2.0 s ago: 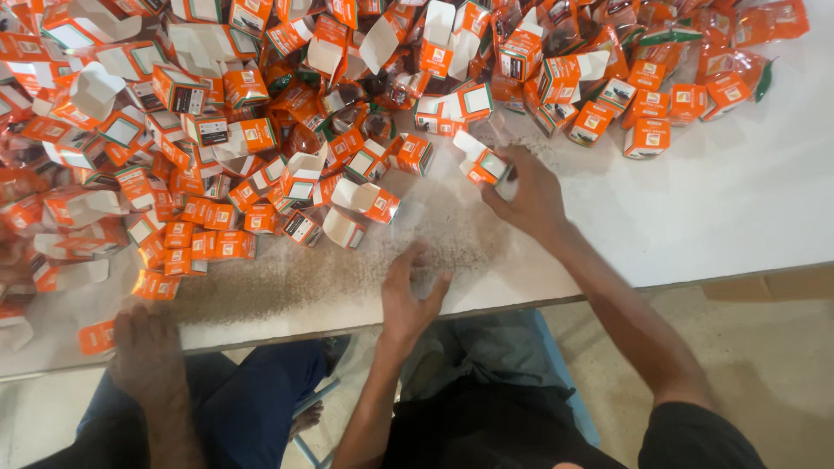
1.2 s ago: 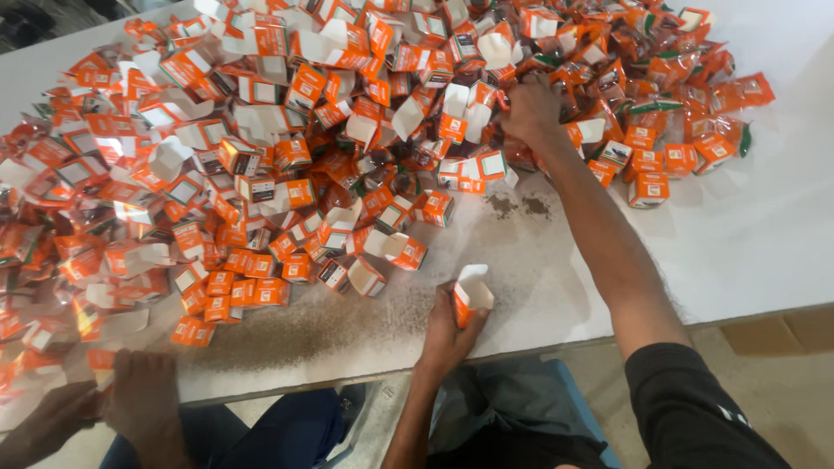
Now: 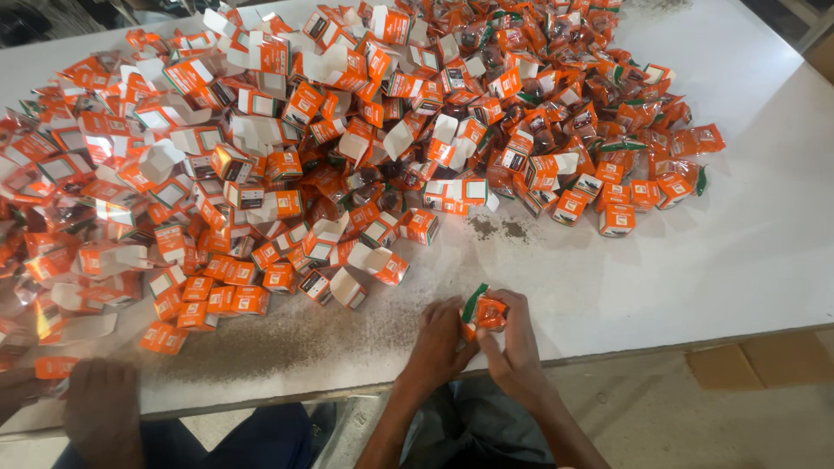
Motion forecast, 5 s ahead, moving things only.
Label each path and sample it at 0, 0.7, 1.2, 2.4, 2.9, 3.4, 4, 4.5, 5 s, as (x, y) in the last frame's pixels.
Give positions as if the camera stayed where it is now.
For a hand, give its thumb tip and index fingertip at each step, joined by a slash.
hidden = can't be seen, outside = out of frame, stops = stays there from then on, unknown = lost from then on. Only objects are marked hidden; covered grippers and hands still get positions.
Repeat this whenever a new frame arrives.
small orange carton: (473, 330) (475, 328) (466, 314) (463, 314) (461, 308) (462, 322) (465, 320) (494, 309) (599, 240)
left hand: (484, 339)/(469, 303) (485, 348)/(475, 309) (480, 347)/(475, 312) (463, 332)/(445, 300) (461, 335)/(458, 305) (458, 343)/(451, 334) (461, 344)/(460, 332) (450, 347)/(457, 330) (445, 337)/(445, 318)
right hand: (491, 329)/(496, 304) (479, 338)/(485, 321) (473, 340)/(471, 312) (471, 340)/(479, 301) (465, 343)/(464, 311) (478, 339)/(479, 331) (475, 336)/(474, 325) (496, 325)/(501, 311) (527, 189)/(559, 166)

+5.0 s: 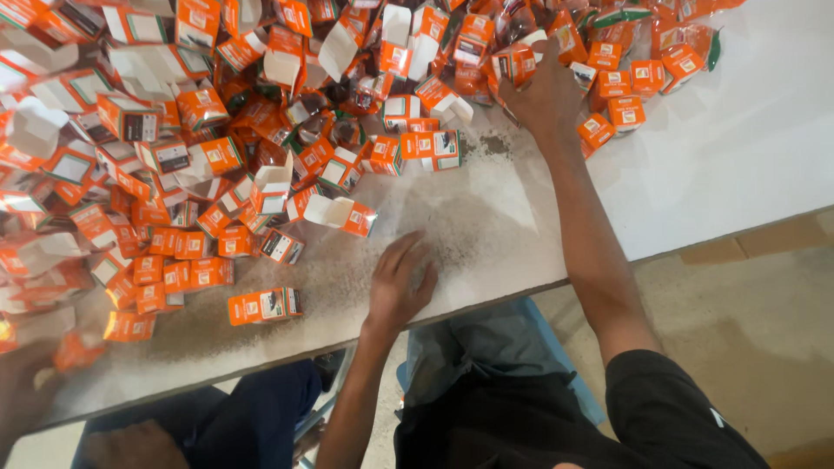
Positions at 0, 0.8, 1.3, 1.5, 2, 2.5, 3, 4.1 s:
small orange carton: (519, 63) (405, 263) (428, 250) (445, 249) (457, 261) (456, 251) stops
orange and clear plastic packet: hidden hidden hidden (542, 175) (468, 257) (454, 251) (459, 246) hidden
left hand: (431, 266)/(427, 248) (429, 269)/(399, 243) (443, 268)/(414, 241) (460, 274)/(433, 242) (471, 288)/(452, 248) (475, 286)/(451, 244) (463, 273)/(444, 238) (454, 264)/(447, 253)
right hand: (504, 80)/(541, 45) (503, 146)/(512, 116) unknown

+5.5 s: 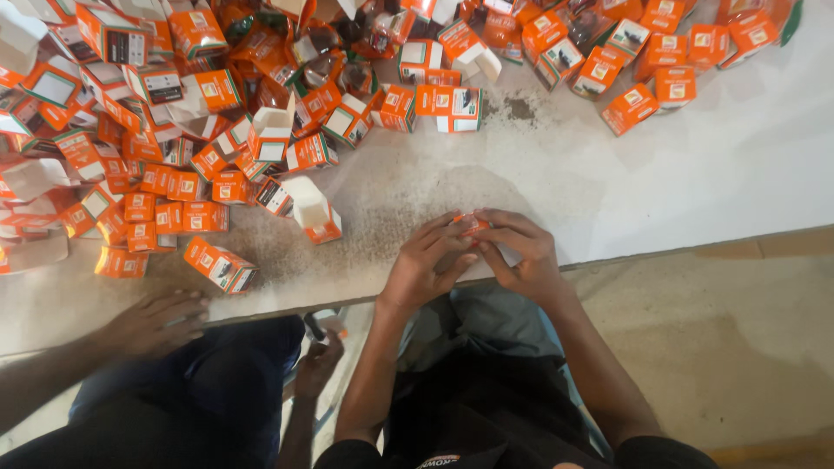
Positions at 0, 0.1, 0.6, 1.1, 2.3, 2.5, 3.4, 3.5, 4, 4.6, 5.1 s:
small orange carton: (470, 225) (472, 228) (610, 140) stops
small orange carton: (451, 104) (451, 104) (451, 104) (429, 230) (457, 221) (454, 206) (475, 224) (472, 223) (467, 226) (462, 220) (465, 215)
orange and clear plastic packet: hidden hidden hidden hidden (482, 17) (559, 112) (480, 222) (477, 222) (468, 231) (464, 222) hidden
left hand: (471, 255)/(467, 242) (471, 257)/(467, 247) (443, 248)/(444, 230) (439, 230)/(408, 187) (469, 235)/(440, 184) (472, 224)/(443, 179) (480, 249)/(466, 198) (481, 247)/(468, 197) (478, 252)/(463, 206) (471, 245)/(451, 200) (465, 242)/(464, 208)
right hand: (483, 243)/(479, 233) (484, 250)/(480, 238) (497, 172)/(509, 129) (452, 208)/(445, 197) (472, 20)/outside (554, 118)/(566, 108) (483, 230)/(488, 216) (478, 223)/(488, 217) (482, 239)/(483, 229) (469, 258)/(472, 218) (478, 244)/(478, 213)

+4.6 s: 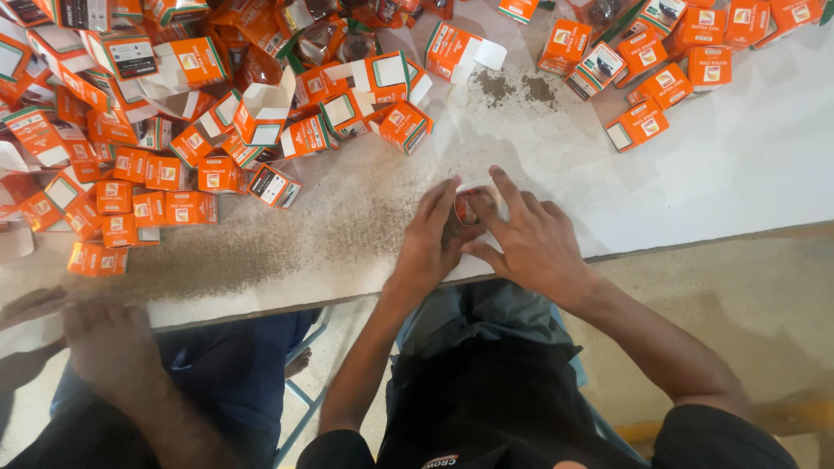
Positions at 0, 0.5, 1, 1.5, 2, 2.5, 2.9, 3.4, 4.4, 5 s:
small orange carton: (472, 207) (473, 201) (473, 198) (468, 168) (466, 163) (470, 167) (571, 19) stops
small orange carton: (404, 126) (404, 126) (404, 126) (404, 126) (404, 126) (404, 126) (404, 126) (404, 126) (479, 147) (481, 161)
orange and clear plastic packet: hidden hidden hidden hidden hidden hidden hidden hidden (481, 189) (515, 167)
left hand: (476, 231)/(456, 184) (469, 227)/(470, 192) (467, 221)/(462, 193) (459, 186)/(450, 180) (459, 185)/(460, 169) (456, 198)/(461, 176) (400, 94)/(359, 56) (410, 69)/(387, 59) (450, 162)/(475, 143) (470, 190)/(473, 127)
right hand: (474, 245)/(477, 202) (482, 229)/(483, 197) (479, 223)/(478, 195) (485, 183)/(490, 181) (480, 183)/(473, 167) (486, 191)/(480, 173) (498, 118)/(496, 90) outside (476, 189)/(498, 124) (526, 169)/(546, 129)

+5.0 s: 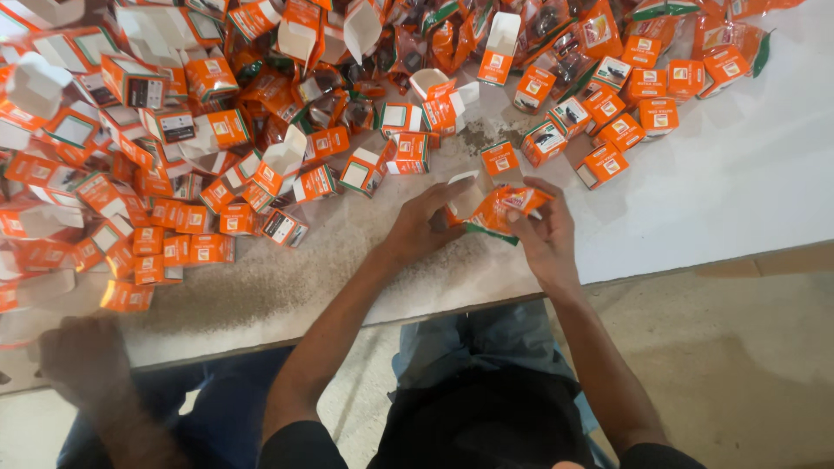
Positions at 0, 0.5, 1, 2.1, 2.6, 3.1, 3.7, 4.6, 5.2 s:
small orange carton: (461, 203) (464, 206) (474, 216) (470, 218) (466, 205) (448, 182) (443, 173) (442, 187) (441, 184)
orange and clear plastic packet: (503, 211) (480, 211) (483, 222) (481, 231) (476, 214) hidden hidden hidden hidden
left hand: (465, 233)/(464, 177) (484, 244)/(478, 167) (484, 252)/(484, 176) (490, 258)/(488, 189) (483, 241)/(477, 177) (459, 204)/(442, 169) (447, 197)/(445, 173) (443, 204)/(438, 192) (448, 205)/(438, 195)
right hand: (512, 212)/(528, 177) (482, 233)/(489, 193) (486, 230)/(486, 214) (495, 233)/(488, 222) (480, 244)/(477, 214) (465, 221)/(469, 176) (458, 199)/(450, 173) (458, 194)/(451, 178) (459, 189)/(455, 180)

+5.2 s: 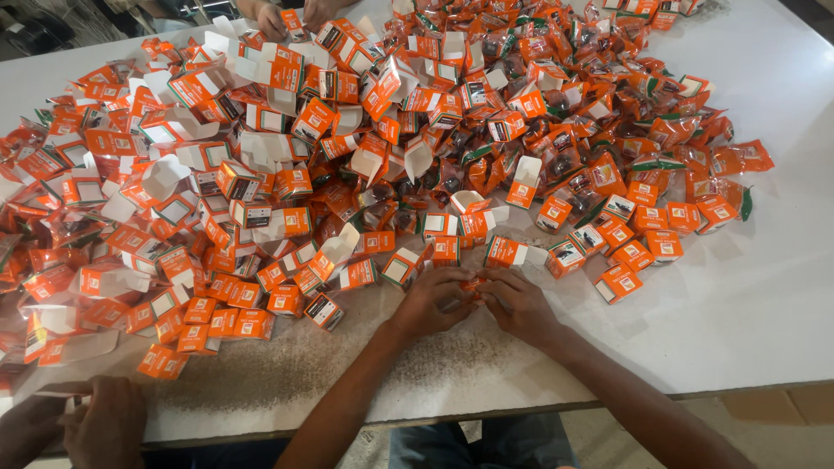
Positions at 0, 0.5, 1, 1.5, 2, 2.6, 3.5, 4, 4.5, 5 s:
small orange carton: (473, 288) (470, 289) (477, 279) (620, 297) (607, 265) (686, 246) stops
small orange carton: (444, 250) (444, 250) (444, 250) (447, 246) (456, 265) (473, 264) (474, 300) (479, 314) (485, 309) (485, 304)
orange and clear plastic packet: hidden hidden hidden hidden hidden hidden (639, 175) (493, 312) stops
left hand: (472, 310)/(463, 299) (480, 300)/(475, 279) (464, 298)/(475, 286) (461, 274)/(465, 250) (460, 307)/(480, 285) (465, 313)/(447, 267) (489, 334)/(480, 297) (492, 349)/(491, 303) stops
right hand: (484, 295)/(481, 287) (485, 288)/(487, 278) (490, 297)/(496, 276) (617, 316)/(634, 289) (586, 270)/(603, 250) (466, 308)/(484, 276) (630, 189)/(651, 179) (500, 323)/(505, 305) (509, 344)/(498, 314) (501, 352)/(493, 316)

